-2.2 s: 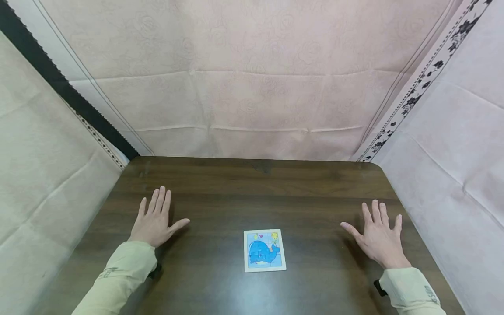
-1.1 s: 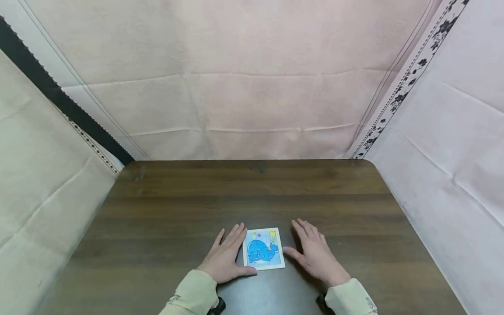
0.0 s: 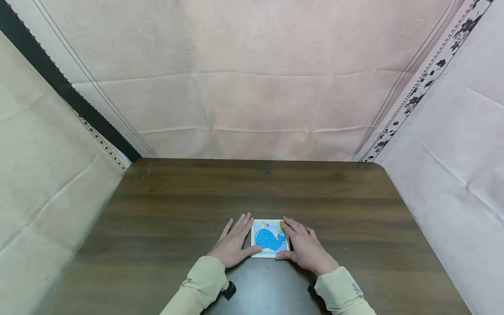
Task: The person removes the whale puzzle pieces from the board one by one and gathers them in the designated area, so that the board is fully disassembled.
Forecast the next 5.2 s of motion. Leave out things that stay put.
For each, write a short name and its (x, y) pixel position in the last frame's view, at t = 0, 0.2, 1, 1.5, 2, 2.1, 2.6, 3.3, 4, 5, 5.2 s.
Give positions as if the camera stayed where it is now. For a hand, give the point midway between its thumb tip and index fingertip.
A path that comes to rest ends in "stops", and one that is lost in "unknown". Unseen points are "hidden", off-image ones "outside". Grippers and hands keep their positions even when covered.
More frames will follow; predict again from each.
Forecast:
right hand: (276, 239) (276, 239) (260, 230) stops

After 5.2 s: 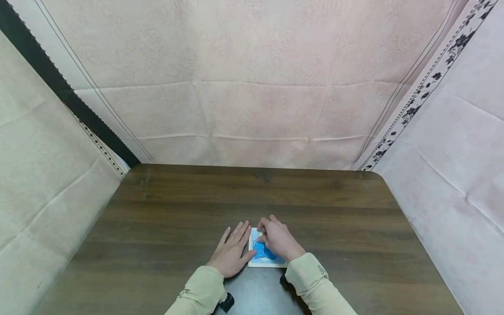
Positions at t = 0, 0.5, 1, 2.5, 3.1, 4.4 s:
light blue corner puzzle piece: (256, 235) (256, 235) (256, 235) (258, 234) (279, 230) (303, 236)
right hand: (256, 236) (256, 236) (256, 236) (256, 232) (280, 228) (303, 232)

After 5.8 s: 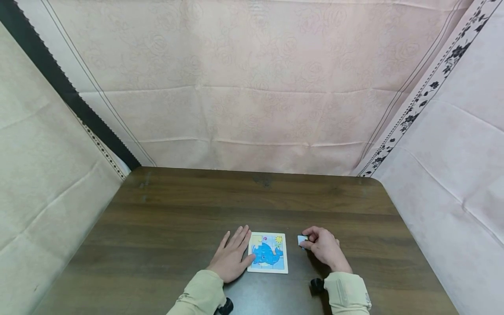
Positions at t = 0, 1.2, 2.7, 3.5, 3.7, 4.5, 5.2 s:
right hand: (301, 240) (278, 236) (264, 243) stops

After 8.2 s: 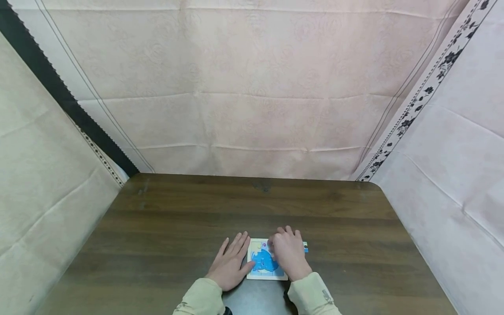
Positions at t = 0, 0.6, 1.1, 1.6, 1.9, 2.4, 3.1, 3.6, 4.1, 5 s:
puzzle piece with pink mark: (265, 246) (265, 246) (265, 246) (265, 246) (265, 246) (266, 246) (267, 244) (266, 244) (267, 244) (310, 238)
right hand: (268, 252) (265, 249) (264, 248) (264, 248) (264, 248) (264, 247) (262, 247) (265, 246) (267, 247) (310, 236)

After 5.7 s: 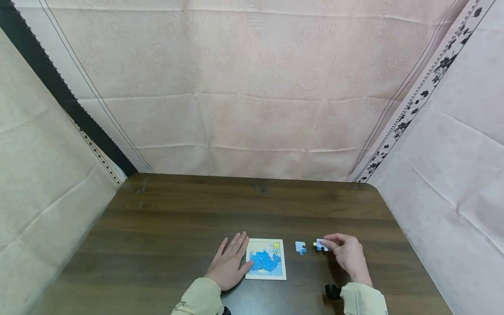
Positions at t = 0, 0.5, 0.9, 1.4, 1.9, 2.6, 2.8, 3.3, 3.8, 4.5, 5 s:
right hand: (321, 240) (319, 242) (317, 242) (317, 243) (317, 243) (317, 244) (317, 244) (319, 241) (306, 235) (277, 242) (274, 248)

